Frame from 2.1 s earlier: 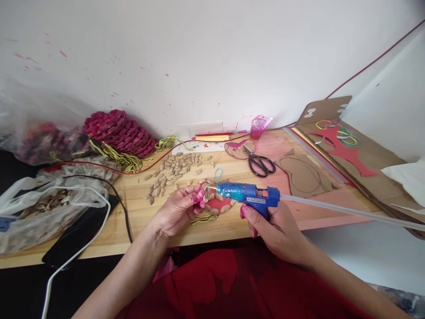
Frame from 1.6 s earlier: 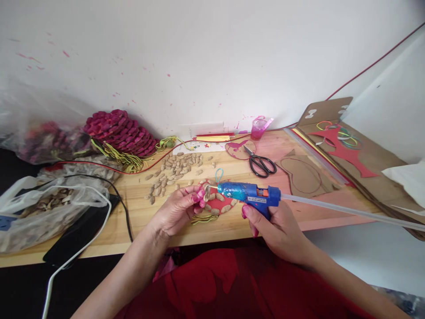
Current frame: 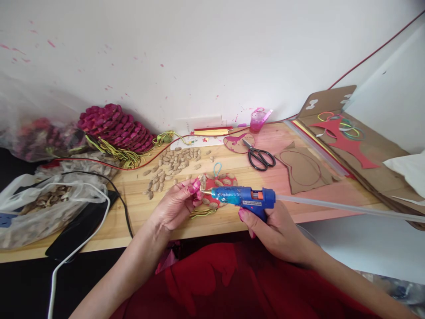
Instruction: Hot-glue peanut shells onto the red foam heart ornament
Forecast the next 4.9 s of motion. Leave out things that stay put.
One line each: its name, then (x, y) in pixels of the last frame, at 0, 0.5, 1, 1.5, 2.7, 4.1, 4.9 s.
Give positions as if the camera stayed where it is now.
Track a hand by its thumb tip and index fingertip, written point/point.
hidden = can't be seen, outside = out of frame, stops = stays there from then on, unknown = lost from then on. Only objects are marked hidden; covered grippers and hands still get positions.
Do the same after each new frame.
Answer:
blue hot glue gun: (246, 198) (246, 198) (248, 197) (254, 178) (248, 169) stops
peanut shell: (203, 183) (202, 183) (202, 183) (202, 178) (211, 182) (211, 182) hidden
left hand: (201, 184)/(197, 192) (200, 183)/(197, 192) (201, 183)/(197, 193) (206, 181)/(200, 180) (207, 181)/(205, 184) (208, 182)/(210, 184) (214, 193)/(225, 184)
right hand: (241, 209)/(251, 225) (242, 208)/(253, 226) (244, 209)/(255, 227) (248, 185)/(246, 199) (242, 173)/(239, 181) (239, 174)/(235, 179) (241, 174)/(235, 181)

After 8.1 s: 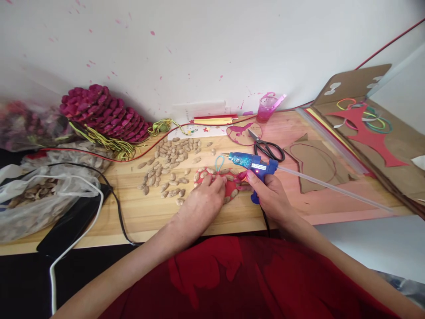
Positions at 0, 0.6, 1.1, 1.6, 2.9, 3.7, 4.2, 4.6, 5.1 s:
blue hot glue gun: (255, 164) (255, 164) (255, 163) (254, 164) (256, 170) (262, 169) (261, 168) (267, 166) (266, 167)
left hand: (218, 192)/(224, 181) (218, 193)/(224, 181) (217, 192)/(225, 181) (216, 192)/(224, 181) (209, 204)/(235, 194) (203, 207)/(232, 194) (199, 201)/(207, 196) (205, 187)/(208, 189) (219, 186)/(221, 186)
right hand: (246, 171)/(241, 179) (245, 171)/(239, 179) (246, 171)/(240, 179) (244, 171)/(240, 176) (236, 190)/(235, 184) (239, 188)/(241, 191) (241, 189)/(245, 192) (248, 178)/(248, 180) (246, 180)/(248, 181)

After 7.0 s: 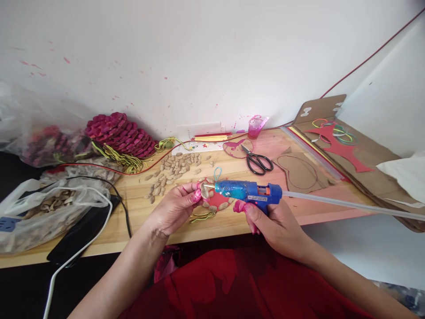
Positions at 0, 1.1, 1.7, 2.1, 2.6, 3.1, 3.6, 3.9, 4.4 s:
blue hot glue gun: (249, 193) (249, 193) (248, 193) (247, 192) (247, 199) (247, 199) (248, 198) (248, 198) (250, 185)
right hand: (242, 203)/(235, 212) (241, 204)/(250, 228) (241, 204)/(243, 220) (240, 202)/(238, 214) (240, 211)/(241, 221) (239, 211)/(243, 221) (239, 209)/(243, 220) (240, 208)/(243, 222) (243, 191)/(243, 206)

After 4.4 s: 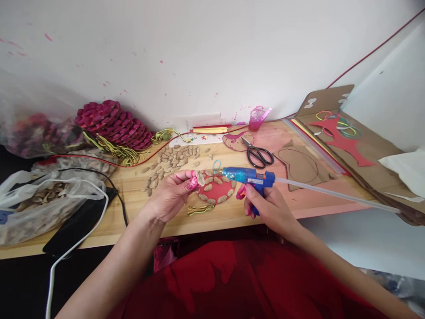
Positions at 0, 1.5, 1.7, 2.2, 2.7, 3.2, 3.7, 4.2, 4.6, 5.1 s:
blue hot glue gun: (251, 178) (248, 169) (247, 169) (247, 169) (247, 169) (247, 169) (247, 169) (246, 169) (247, 169) (252, 170)
left hand: (200, 182)/(198, 180) (216, 188)/(221, 187) (216, 188)/(221, 188) (210, 182)/(212, 184) (216, 183)/(217, 186) (215, 182)/(217, 187) (214, 182)/(217, 188) (204, 179)/(205, 182) (203, 187)/(202, 190) (205, 185)/(204, 187)
right hand: (244, 184)/(242, 199) (240, 174)/(238, 184) (240, 174)/(237, 183) (240, 175)/(238, 184) (240, 174)/(238, 183) (240, 175)/(237, 183) (239, 174)/(235, 180) (238, 174)/(235, 179) (239, 175)/(236, 182) (244, 175)/(240, 183)

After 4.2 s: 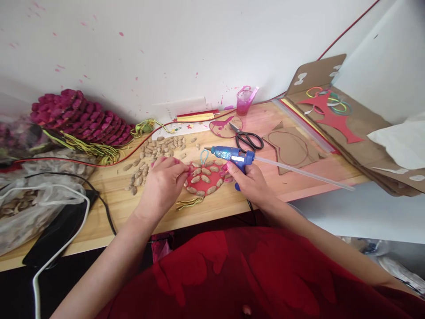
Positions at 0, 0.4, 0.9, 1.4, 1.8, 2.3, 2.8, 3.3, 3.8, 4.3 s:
blue hot glue gun: (234, 157) (235, 157) (239, 157) (234, 173) (231, 175) (231, 175) (232, 173) (232, 173) (232, 173) (228, 181)
peanut shell: hidden hidden (192, 174) (183, 173) (183, 176) (184, 175) (184, 176) (183, 176) (183, 175) (179, 172)
left hand: (190, 171)/(193, 174) (192, 179)/(190, 182) (193, 177)/(192, 179) (181, 176)/(180, 180) (179, 178)/(180, 181) (181, 179)/(182, 183) (181, 179)/(181, 185) (179, 180)/(182, 184) (180, 179)/(181, 183) (175, 175)/(172, 185)
right hand: (225, 163)/(223, 168) (227, 163)/(225, 170) (230, 163)/(228, 171) (225, 184)/(227, 197) (223, 188)/(230, 204) (223, 186)/(228, 201) (224, 184)/(231, 200) (225, 184)/(230, 200) (224, 184)/(232, 200) (222, 194)/(228, 206)

